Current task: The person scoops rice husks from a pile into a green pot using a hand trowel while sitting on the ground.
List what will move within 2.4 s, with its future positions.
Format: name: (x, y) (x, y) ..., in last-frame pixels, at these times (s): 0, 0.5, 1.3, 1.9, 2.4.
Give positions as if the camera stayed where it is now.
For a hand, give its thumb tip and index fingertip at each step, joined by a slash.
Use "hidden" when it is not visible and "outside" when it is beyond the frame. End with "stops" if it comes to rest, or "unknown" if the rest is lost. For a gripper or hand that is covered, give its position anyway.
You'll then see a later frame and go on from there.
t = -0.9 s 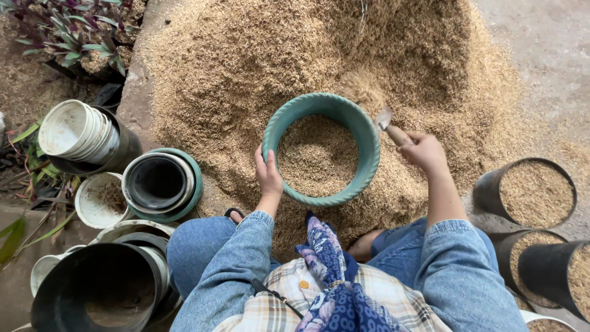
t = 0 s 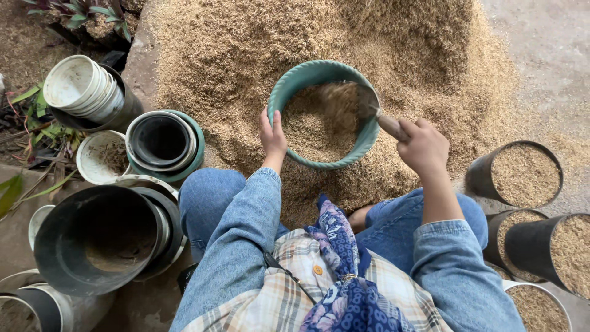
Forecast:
metal hand trowel with wooden handle: (376, 113) (352, 136) (418, 179) (463, 174) (402, 178)
right hand: (401, 142)/(398, 121) (395, 159)/(385, 138) (449, 191)/(448, 195) (468, 174)/(500, 180) (394, 192)/(403, 189)

